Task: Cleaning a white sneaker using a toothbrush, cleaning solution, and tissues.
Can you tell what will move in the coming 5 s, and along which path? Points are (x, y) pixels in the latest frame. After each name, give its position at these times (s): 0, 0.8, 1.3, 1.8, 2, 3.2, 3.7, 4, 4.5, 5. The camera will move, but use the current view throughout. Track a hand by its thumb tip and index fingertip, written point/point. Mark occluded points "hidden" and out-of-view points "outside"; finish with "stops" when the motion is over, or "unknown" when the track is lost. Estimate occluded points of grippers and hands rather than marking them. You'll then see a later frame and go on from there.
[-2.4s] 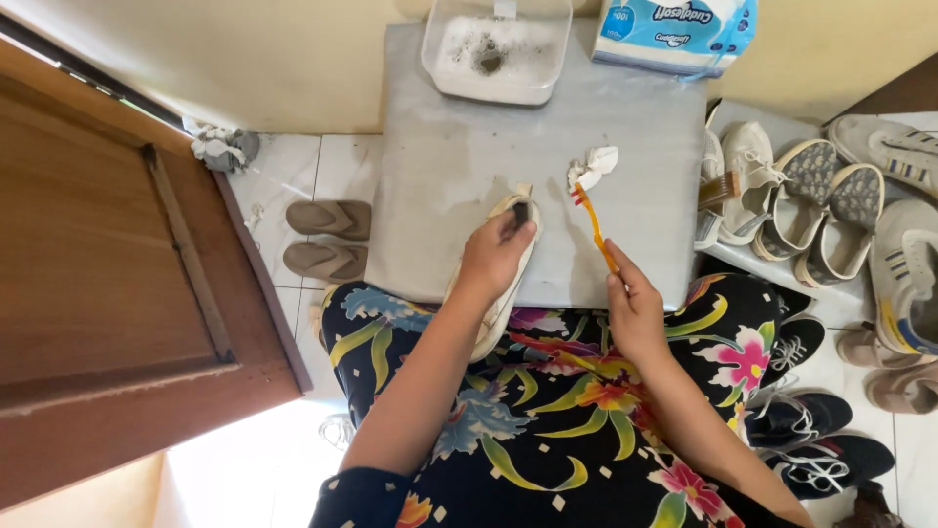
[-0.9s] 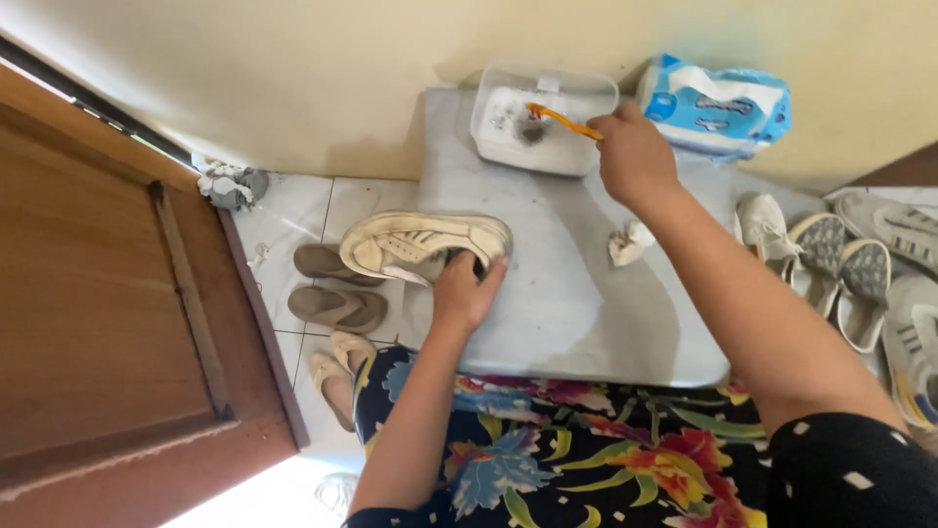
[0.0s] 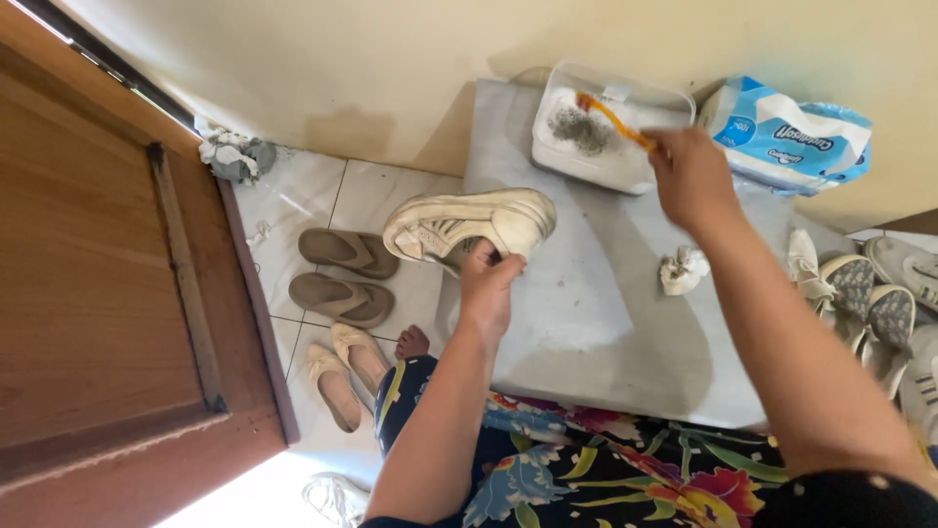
orange toothbrush: (623, 128) (563, 241) (579, 237) (547, 266) (532, 276) (554, 248) (534, 263) (554, 252) stops
left hand: (524, 262)/(516, 242) (511, 250)/(498, 240) (513, 255)/(505, 238) (505, 250)/(492, 242) (494, 249)/(481, 240) (483, 245)/(475, 230) (478, 247)/(470, 232) (481, 249)/(472, 236) (472, 248)/(465, 238) (472, 247)/(463, 238)
right hand: (655, 155)/(644, 137) (595, 292)/(577, 254) (610, 291)/(595, 253) (582, 310)/(562, 277) (565, 323)/(550, 287) (577, 297)/(565, 262) (569, 307)/(554, 272) (578, 301)/(567, 265) (573, 304)/(561, 272) (571, 298)/(562, 262)

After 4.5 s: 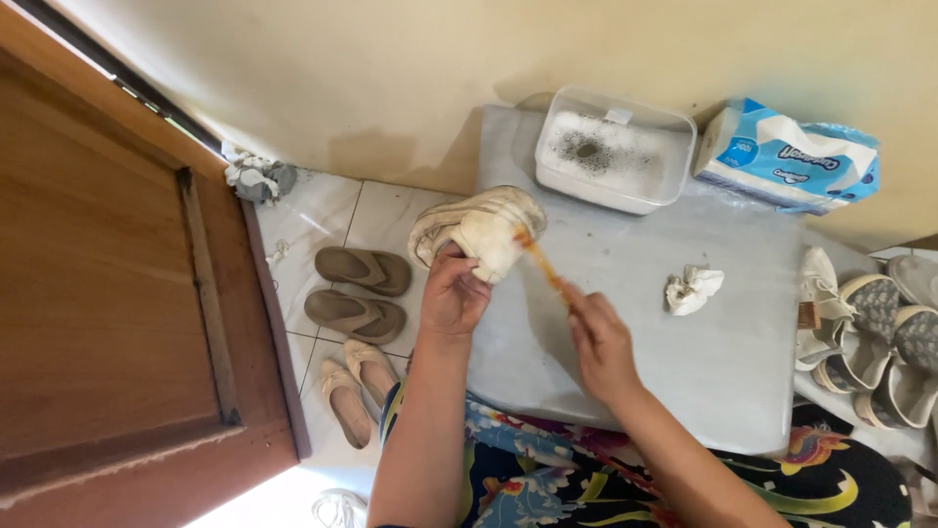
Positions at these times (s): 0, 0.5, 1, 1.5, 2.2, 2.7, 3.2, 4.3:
dirty white sneaker: (478, 229) (477, 231) (478, 234) (481, 235) (481, 239) (483, 238) (507, 266) (554, 257)
orange toothbrush: (548, 268) (549, 261) (552, 259) (542, 263) (565, 237) (575, 250) (559, 304) (584, 335)
left hand: (473, 262)/(466, 253) (472, 261)/(464, 252) (481, 263)/(471, 254) (494, 272)/(487, 250) (500, 279)/(496, 255) (493, 278)/(490, 251) (484, 310)/(495, 263) (520, 271)/(537, 243)
right hand: (573, 315)/(560, 284) (571, 310)/(561, 274) (576, 307)/(564, 269) (576, 311)/(556, 274) (594, 295)/(580, 254) (593, 309)/(586, 269) (589, 362)/(580, 323) (617, 397)/(602, 354)

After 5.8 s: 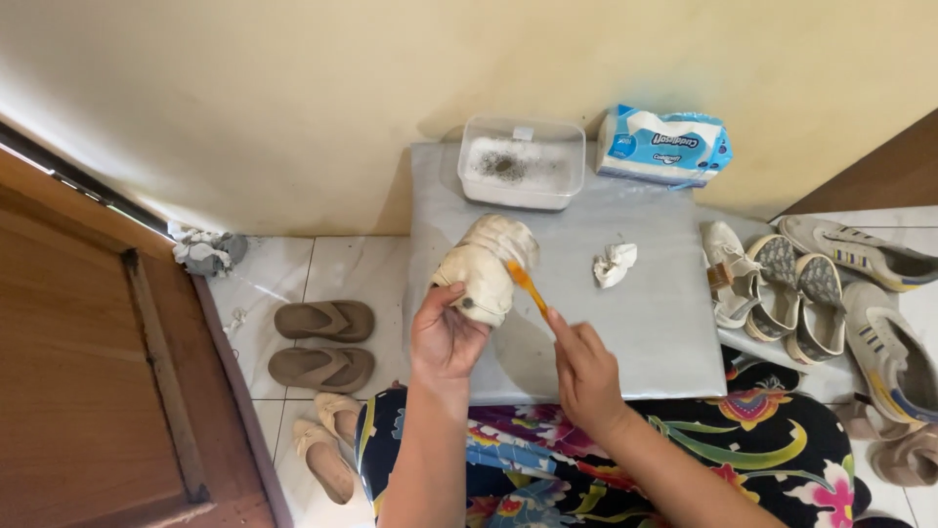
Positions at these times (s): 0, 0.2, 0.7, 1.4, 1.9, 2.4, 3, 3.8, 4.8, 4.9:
dirty white sneaker: (485, 267) (492, 275) (456, 269) stops
orange toothbrush: (535, 295) (511, 290) (549, 280) (553, 264) (513, 169) (500, 184) (555, 238) (547, 318) (533, 317) (531, 319)
left hand: (458, 288)/(469, 257) (478, 304)/(476, 271) (516, 330)/(498, 283) (503, 332)/(478, 274) (526, 330)/(488, 284) (523, 325)/(488, 286) (516, 333)/(489, 281) (514, 328)/(478, 268) (511, 333)/(480, 274) (508, 334)/(481, 280)
right hand: (562, 343)/(549, 305) (558, 341)/(532, 301) (586, 333)/(566, 295) (584, 307)/(567, 277) (538, 174)/(530, 170) (515, 188)/(508, 180) (581, 284)/(570, 256) (573, 360)/(561, 343) (562, 356)/(545, 331) (560, 357)/(542, 328)

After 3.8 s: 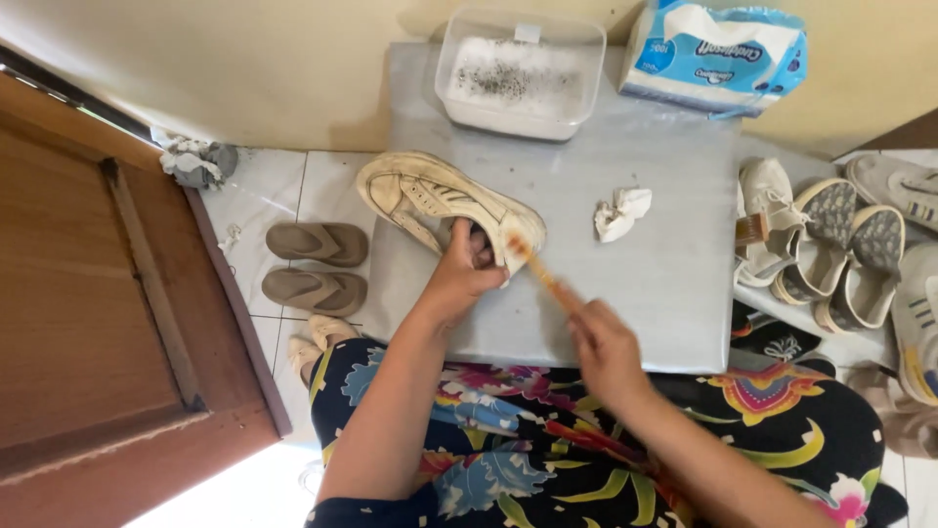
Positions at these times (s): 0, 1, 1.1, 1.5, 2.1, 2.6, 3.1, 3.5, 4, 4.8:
orange toothbrush: (544, 274) (527, 271) (524, 273) (532, 252) (539, 254) (546, 247) (539, 261) (536, 259) (546, 246) (553, 291)
left hand: (506, 280)/(474, 206) (503, 284)/(477, 212) (501, 284)/(478, 219) (505, 288)/(477, 215) (504, 292)/(480, 218) (508, 289)/(500, 234) (506, 288)/(503, 235) stops
right hand: (568, 326)/(555, 305) (556, 319)/(539, 289) (554, 319)/(536, 285) (559, 302)/(542, 264) (569, 306)/(550, 265) (576, 296)/(559, 260) (571, 306)/(552, 270) (567, 306)/(547, 271) (577, 295)/(557, 260) (602, 321)/(572, 299)

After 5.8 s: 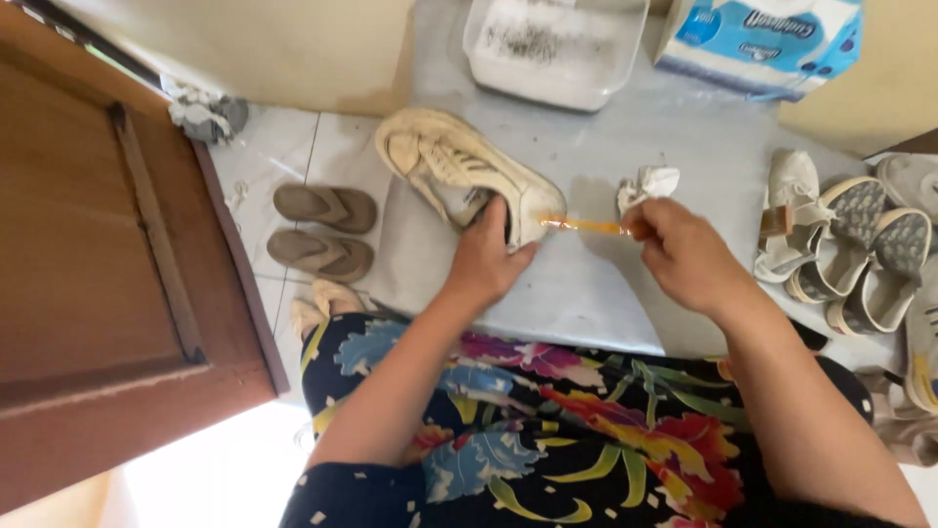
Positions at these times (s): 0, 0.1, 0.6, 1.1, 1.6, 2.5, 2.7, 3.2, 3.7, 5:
dirty white sneaker: (469, 173) (473, 185) (502, 209) (506, 206) (508, 211) (509, 210) (511, 211) (511, 211) (507, 214) (506, 218)
orange toothbrush: (589, 226) (594, 222) (582, 233) (542, 272) (588, 228) (538, 276) (581, 228) (543, 272) (563, 249) (563, 253)
left hand: (538, 250)/(508, 202) (524, 273)/(509, 213) (514, 308)/(529, 254) (513, 313)/(532, 255) (512, 316)/(533, 260) (508, 317)/(532, 260) (507, 316)/(534, 257) (502, 316)/(532, 265) (501, 320)/(529, 264) (517, 284)/(511, 269)
right hand: (642, 247)/(628, 226) (623, 226)/(620, 230) (610, 196)/(624, 222) (560, 222)/(583, 245) (612, 187)/(630, 215) (557, 233)/(578, 251) (610, 186)/(620, 219) (559, 234)/(573, 243) (579, 210)/(594, 225) (586, 213)/(597, 235)

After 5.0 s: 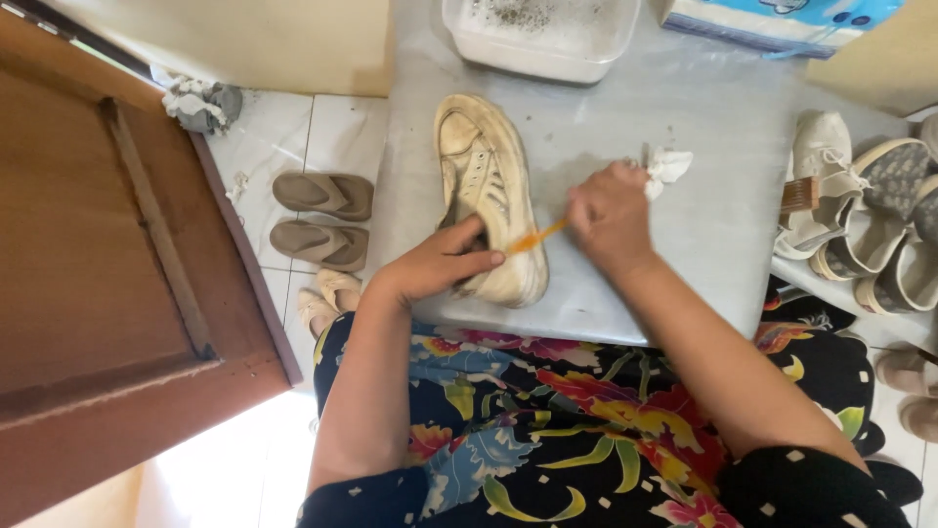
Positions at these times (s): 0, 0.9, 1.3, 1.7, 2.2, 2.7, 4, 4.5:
orange toothbrush: (547, 232) (537, 268) (526, 270) (525, 260) (553, 219) (544, 232) outside (549, 39)
left hand: (500, 264)/(497, 250) (471, 261)/(480, 247) (473, 260)/(483, 243) (473, 264)/(483, 245) (473, 264)/(484, 244) (471, 263)/(480, 238) (471, 242)/(486, 248) (476, 253)/(493, 256)
right hand: (566, 189)/(580, 211) (533, 224)/(559, 239) (526, 231)/(549, 243) (534, 219)/(556, 234) (565, 183)/(583, 203) (561, 193)/(580, 208) (614, 8)/outside (579, 52)/(567, 35)

